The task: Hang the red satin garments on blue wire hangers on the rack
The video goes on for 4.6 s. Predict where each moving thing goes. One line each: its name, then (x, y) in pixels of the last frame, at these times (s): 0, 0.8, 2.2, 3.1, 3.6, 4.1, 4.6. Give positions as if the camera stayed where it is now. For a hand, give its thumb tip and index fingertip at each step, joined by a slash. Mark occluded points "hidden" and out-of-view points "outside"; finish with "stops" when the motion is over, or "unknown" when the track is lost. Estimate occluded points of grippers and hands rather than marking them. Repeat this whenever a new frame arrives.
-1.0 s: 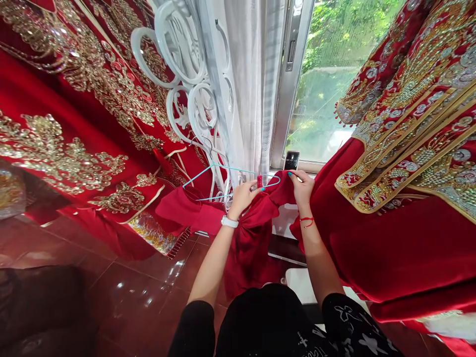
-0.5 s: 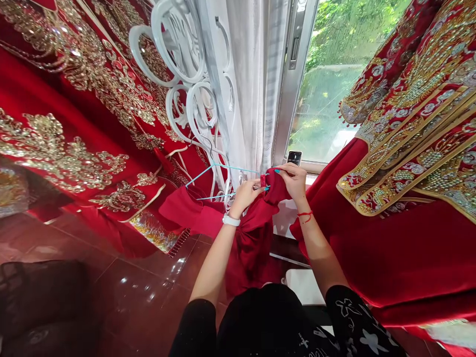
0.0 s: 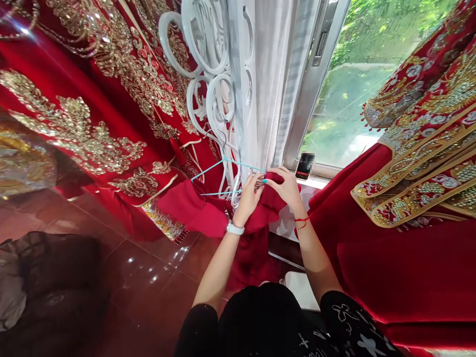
red satin dress: (249, 234) (236, 231) (239, 248) (242, 252) (244, 251) (243, 244) (233, 245)
blue wire hanger: (232, 177) (229, 174) (230, 174) (230, 174) (231, 180) (229, 175) (220, 176)
left hand: (262, 187)/(266, 175) (188, 190)/(187, 178) (187, 218)/(190, 211) (186, 226)/(188, 222) (177, 228)/(179, 221) (177, 226)/(180, 221) (175, 235)/(177, 232)
right hand: (265, 178)/(264, 172) (271, 177)/(263, 168) (283, 200)/(278, 197) (280, 213)/(283, 217) (288, 203)/(289, 202) (281, 187)/(282, 182) (260, 187)/(258, 189)

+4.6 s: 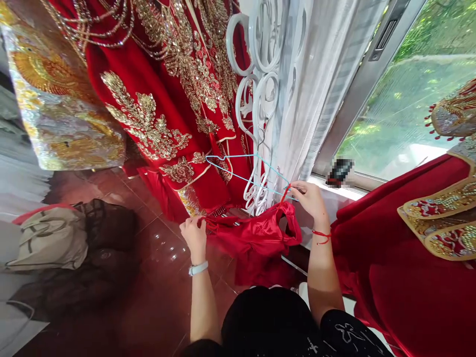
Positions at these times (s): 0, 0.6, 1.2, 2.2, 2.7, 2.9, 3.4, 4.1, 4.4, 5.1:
red satin dress: (254, 240) (258, 244) (258, 240) (257, 234) (259, 235) (262, 236) (269, 239) (264, 235) (260, 233) (261, 220)
blue wire hanger: (251, 172) (251, 173) (262, 176) (258, 172) (260, 171) (262, 173) (267, 176) (265, 177) (262, 176) (262, 172)
left hand: (202, 220)/(204, 218) (213, 220)/(198, 211) (210, 187)/(178, 171) (221, 181)/(205, 161) (227, 185)/(227, 180) (228, 183)/(228, 182) (229, 184)/(228, 182) (233, 185)/(231, 184) (231, 183)/(230, 183) (227, 204)/(208, 185)
right hand: (289, 188)/(286, 189) (287, 189)/(288, 192) (306, 170)/(307, 175) (292, 173)/(291, 164) (298, 207)/(304, 200) (302, 219)/(304, 218) (330, 188)/(330, 184) (308, 176)/(306, 174) (309, 182)/(305, 179) (235, 195)/(231, 181)

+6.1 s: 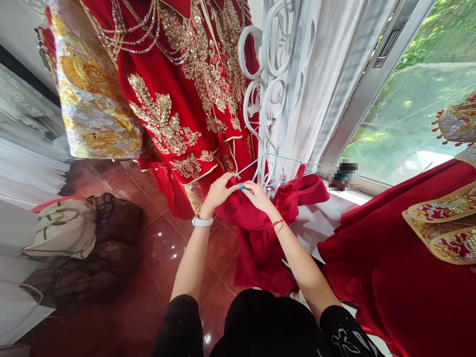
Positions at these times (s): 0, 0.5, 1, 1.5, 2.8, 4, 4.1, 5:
red satin dress: (262, 224) (267, 228) (270, 227) (273, 225) (276, 224) (263, 227) stops
left hand: (241, 185)/(240, 179) (238, 181)/(238, 177) (239, 179)/(238, 176) (258, 185)/(256, 177) (300, 173)/(311, 164) (231, 177)/(227, 169) (230, 177)/(227, 169) (224, 178)/(225, 172)
right hand: (242, 191)/(233, 190) (323, 192)/(322, 184) (345, 175)/(342, 178) (339, 170)/(336, 174) (304, 176)/(304, 169) unknown

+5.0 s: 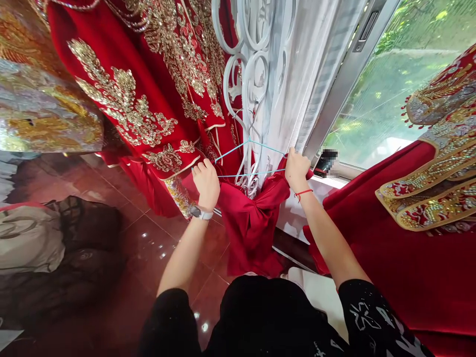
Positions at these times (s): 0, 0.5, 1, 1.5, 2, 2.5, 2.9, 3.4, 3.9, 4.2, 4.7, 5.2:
red satin dress: (251, 216) (253, 217) (251, 233) (254, 229) (257, 236) (257, 235) (256, 234) (254, 233) (253, 234) (250, 233) (252, 226) (250, 226)
blue wire hanger: (251, 161) (250, 160) (250, 160) (257, 158) (259, 158) (259, 159) (247, 157) (243, 157) (241, 157) (242, 157) (252, 159) (251, 161)
left hand: (207, 169)/(208, 163) (182, 178)/(182, 169) (195, 199)/(198, 193) (196, 203)/(198, 199) (214, 212)/(210, 201) (218, 215)/(217, 208) (223, 221)/(221, 213) (213, 214)/(207, 212) (213, 215)/(204, 211) (208, 218)/(205, 217) (196, 202)/(180, 197) (205, 170)/(171, 152)
right hand: (294, 157)/(289, 156) (312, 168)/(303, 168) (306, 189)/(303, 196) (303, 185)/(300, 179) (299, 198)/(296, 191) (293, 185)/(293, 180) (282, 176)/(276, 177) (276, 180)/(277, 186) (278, 172)/(279, 178) (282, 168)/(279, 165) (293, 162)/(285, 167) (294, 159)/(284, 161)

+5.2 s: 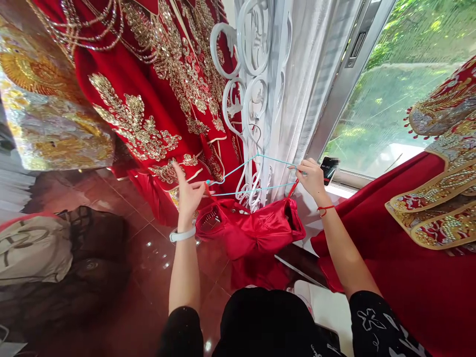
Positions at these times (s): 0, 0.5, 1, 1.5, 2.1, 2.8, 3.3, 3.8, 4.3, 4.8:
red satin dress: (254, 240) (264, 239) (261, 237) (261, 239) (261, 242) (263, 242) (262, 239) (264, 238) (265, 238) (268, 241)
left hand: (210, 184)/(178, 167) (222, 186)/(210, 162) (228, 239)/(228, 235) (207, 239)/(209, 238) (201, 217)/(190, 205) (226, 198)/(221, 176) (223, 191)/(224, 188) stops
right hand: (297, 171)/(287, 173) (293, 170)/(286, 167) (223, 194)/(219, 191) (227, 197)/(224, 198) (229, 199)/(225, 201) (232, 201)/(226, 200) (272, 195)/(267, 186) unknown

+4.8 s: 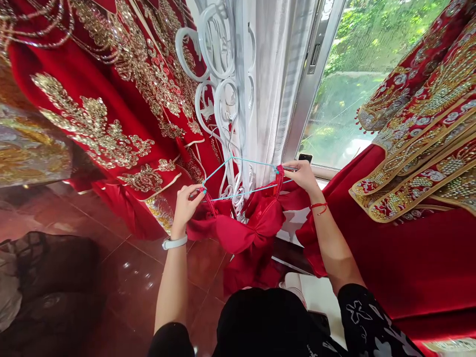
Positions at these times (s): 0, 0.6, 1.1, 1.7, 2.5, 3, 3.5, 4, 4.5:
red satin dress: (251, 238) (247, 234) (239, 229) (239, 226) (249, 225) (252, 226) (251, 227) (244, 227) (236, 228)
left hand: (204, 193)/(205, 188) (202, 196)/(191, 183) (189, 210)/(185, 213) (211, 190)/(207, 187) (271, 182)/(270, 181) unknown
right hand: (278, 171)/(278, 171) (235, 192)/(228, 180) (201, 195)/(200, 196) (211, 196)/(203, 194) (291, 186)/(290, 187) (289, 169)/(288, 170) (271, 168)/(268, 166) (262, 172)/(263, 169) (267, 180)/(270, 165)

